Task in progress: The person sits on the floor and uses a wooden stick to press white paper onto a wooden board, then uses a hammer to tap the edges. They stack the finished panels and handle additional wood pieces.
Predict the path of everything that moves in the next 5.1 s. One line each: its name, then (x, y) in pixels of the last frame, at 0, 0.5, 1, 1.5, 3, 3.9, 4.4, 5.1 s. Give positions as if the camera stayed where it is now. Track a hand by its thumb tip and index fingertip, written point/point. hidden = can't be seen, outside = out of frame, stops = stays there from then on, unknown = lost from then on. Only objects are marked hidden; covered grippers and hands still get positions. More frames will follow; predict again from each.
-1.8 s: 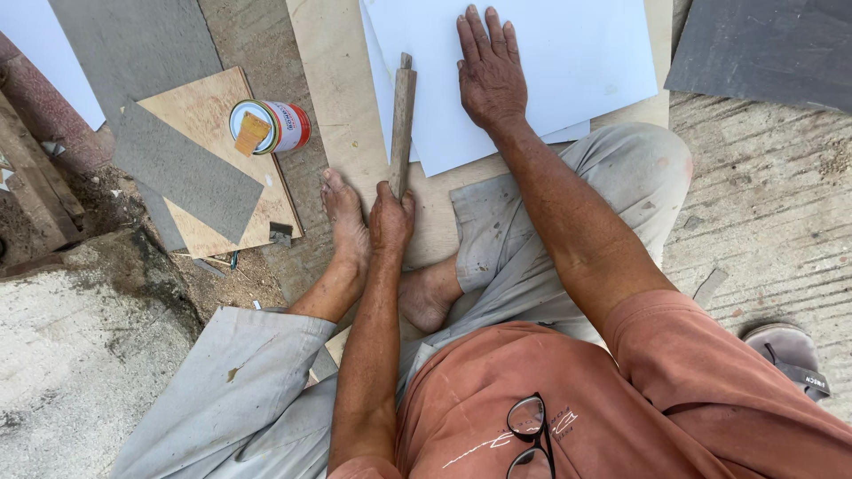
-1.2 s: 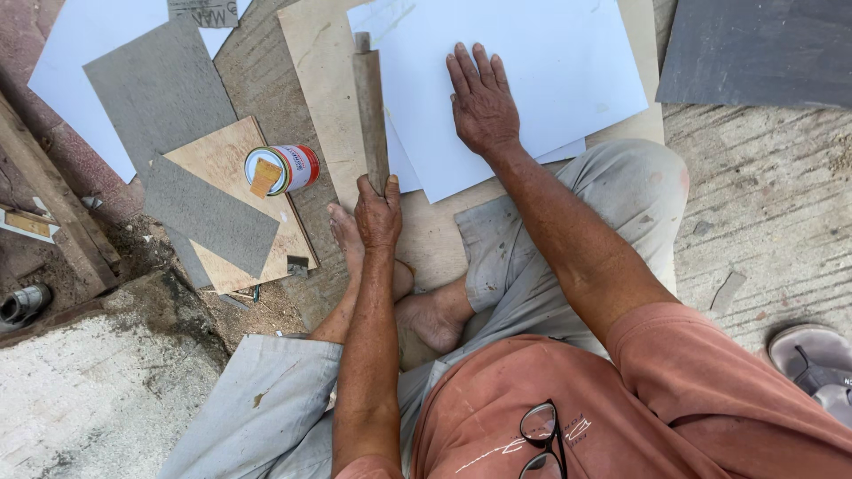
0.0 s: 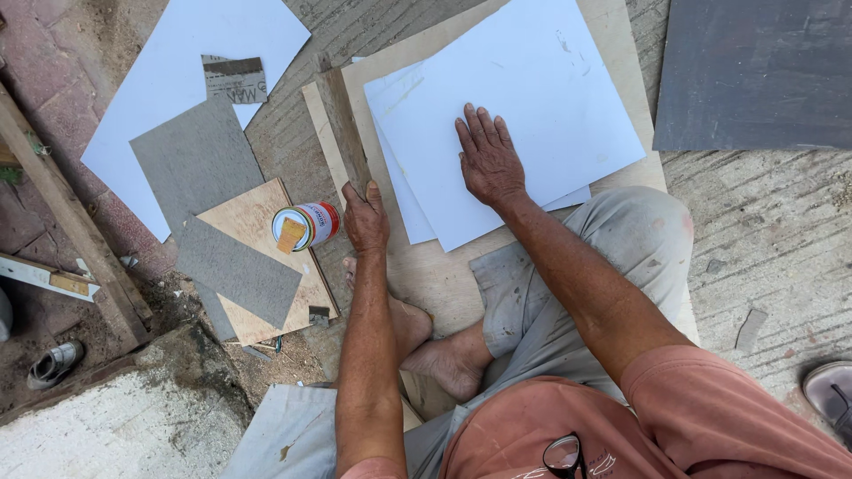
wooden stick: (345, 130) (375, 135) (403, 195) (415, 193) (443, 114) (470, 98) (438, 120) (475, 68)
white rectangular sheet panel: (506, 120) (510, 129) (511, 156) (536, 156) (531, 144) (532, 144) (497, 159) (494, 160)
left hand: (378, 182)/(359, 184) (384, 181)/(364, 184) (412, 241)/(396, 243) (434, 244)/(419, 252) (455, 168)/(438, 132) (469, 160)/(464, 118) (435, 177)/(432, 138) (476, 141)/(472, 103)
right hand: (461, 154)/(461, 120) (467, 161)/(466, 128) (472, 177)/(473, 146) (489, 182)/(492, 146) (499, 168)/(489, 130) (508, 149)/(511, 111) (535, 129)/(555, 86) (505, 176)/(511, 145)

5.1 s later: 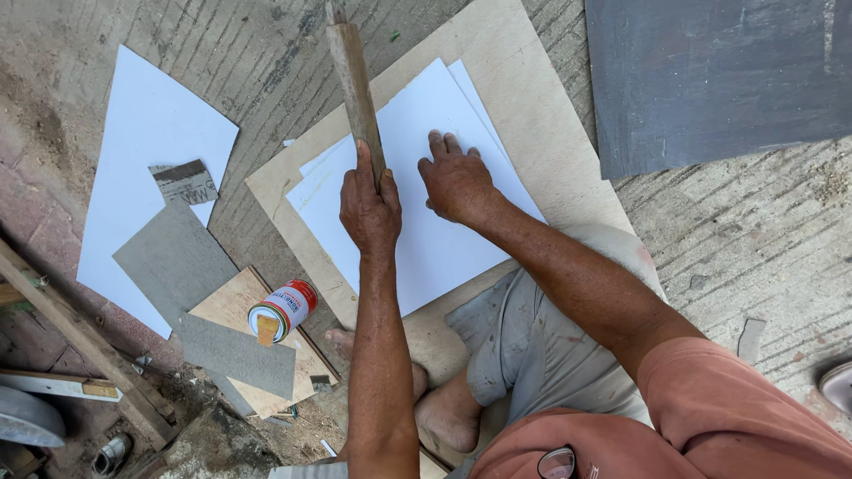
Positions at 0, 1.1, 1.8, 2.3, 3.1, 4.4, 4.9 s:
wooden stick: (358, 100) (396, 94) (424, 81) (457, 97) (509, 138) (514, 165) (491, 124)
white rectangular sheet panel: (415, 189) (414, 192) (415, 201) (414, 200) (410, 195) (413, 197) (398, 157)
left hand: (389, 175)/(365, 140) (395, 162)/(384, 119) (410, 154)/(404, 111) (424, 162)/(428, 121) (460, 192)/(482, 161) (470, 227)/(482, 194) (456, 189)/(466, 154)
right hand: (431, 204)/(431, 167) (435, 213)/(437, 180) (418, 259)/(412, 251) (423, 262)/(405, 245) (447, 338)/(416, 316) (454, 335)/(444, 330) (423, 289)/(424, 291)

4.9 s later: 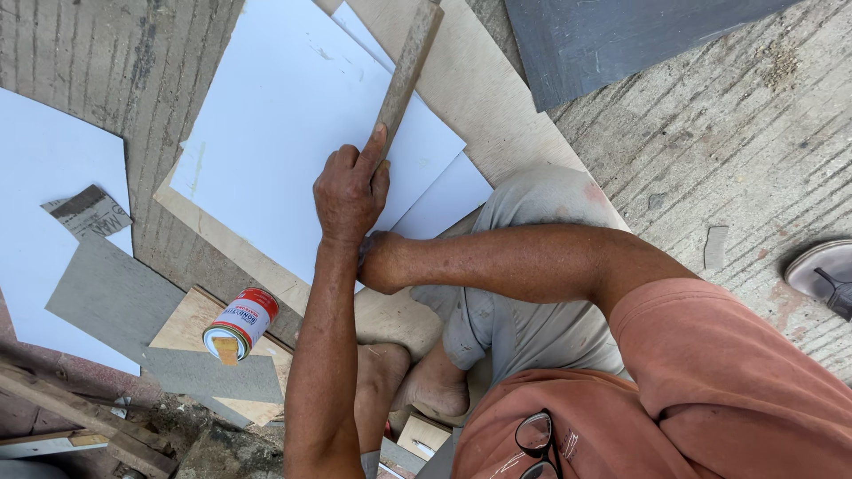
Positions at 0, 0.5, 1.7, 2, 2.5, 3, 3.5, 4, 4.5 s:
wooden stick: (402, 82) (469, 134) (289, 51) (267, 39) (296, 48) (455, 100) (463, 88) (281, 43) (240, 72)
left hand: (385, 163)/(381, 124) (418, 190)/(442, 165) (312, 115)/(278, 74) (291, 102)/(251, 58) (323, 123)/(294, 76) (403, 170)/(422, 140) (402, 166)/(412, 131) (312, 113)/(285, 66) (282, 120)/(234, 84)
right hand: (381, 274)/(383, 275) (400, 301)/(396, 295) (360, 262)/(339, 239) (359, 262)/(330, 237) (360, 262)/(335, 240) (394, 291)/(365, 277) (403, 314)/(369, 298) (363, 274)/(336, 250) (367, 271)/(336, 248)

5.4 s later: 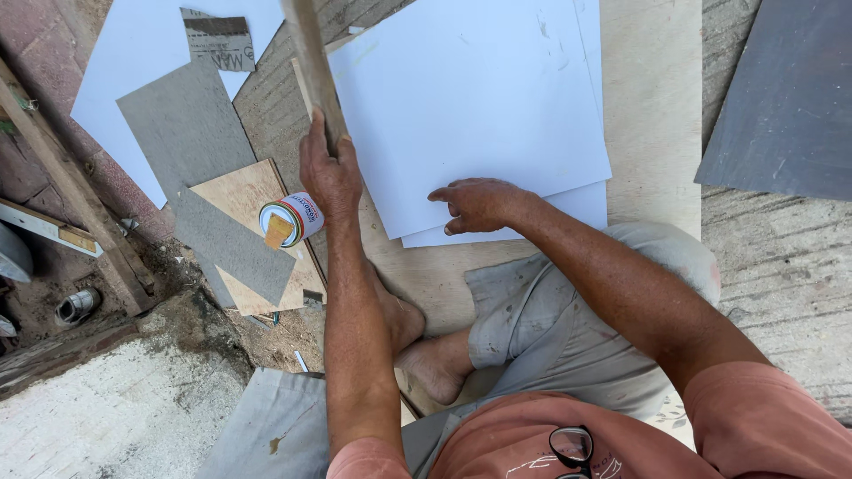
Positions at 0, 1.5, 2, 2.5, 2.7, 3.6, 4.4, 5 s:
wooden stick: (314, 67) (591, 174) (585, 135) (549, 49) (549, 34) (379, 59) (290, 99) (353, 153)
left hand: (353, 146)/(327, 118) (525, 239)/(553, 211) (532, 213)/(556, 175) (512, 145)/(525, 95) (510, 127)/(515, 76) (390, 138)/(366, 101) (344, 165)/(312, 140) (375, 211)/(344, 185)

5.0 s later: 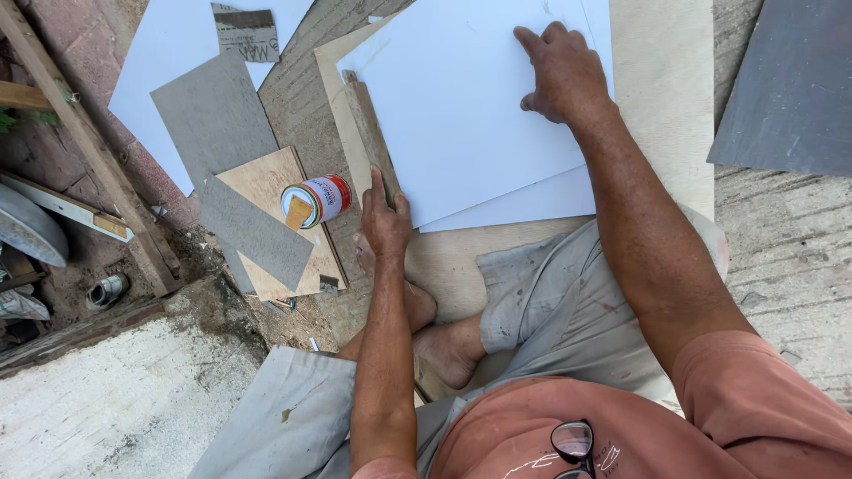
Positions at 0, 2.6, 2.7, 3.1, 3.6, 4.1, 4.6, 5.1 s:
wooden stick: (370, 137) (543, 54) (547, 44) outside outside (347, 77) outside outside
white rectangular sheet panel: (473, 90) (486, 86) (486, 86) (486, 86) (486, 80) (483, 98) (478, 110) (477, 113)
left hand: (390, 193)/(361, 167) (516, 134)/(521, 89) (508, 126)/(513, 78) (495, 70)/(490, 20) (443, 70)/(417, 39) (369, 127)/(343, 116) (459, 101)/(445, 65) (468, 84)/(476, 42)

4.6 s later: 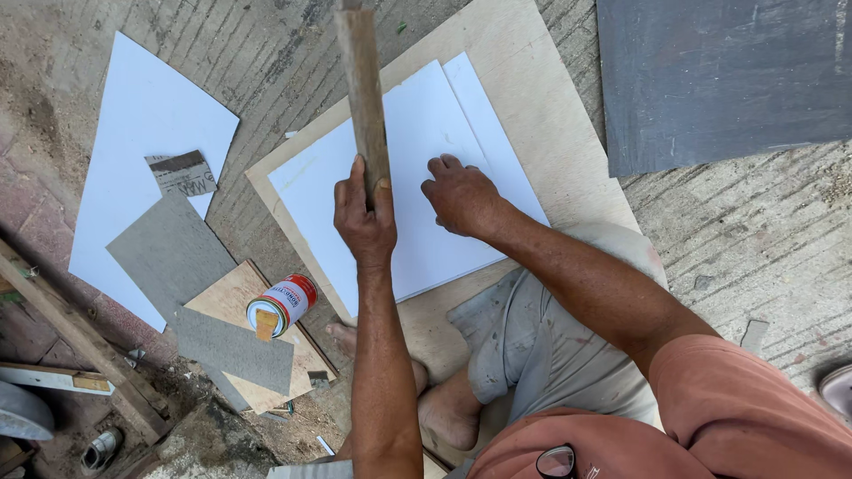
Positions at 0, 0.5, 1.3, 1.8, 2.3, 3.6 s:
wooden stick: (365, 100) (390, 93) (289, 168) (249, 197) (266, 183) (384, 114)
left hand: (381, 185)/(358, 160) (386, 166)/(379, 133) (320, 226)/(300, 207) (298, 245)/(274, 232) (320, 237)/(298, 220) (396, 187)/(381, 159)
right hand: (442, 224)/(435, 194) (456, 223)/(437, 195) (454, 231)/(437, 193) (453, 231)/(436, 192) (455, 229)/(440, 196) (435, 138)/(437, 110)

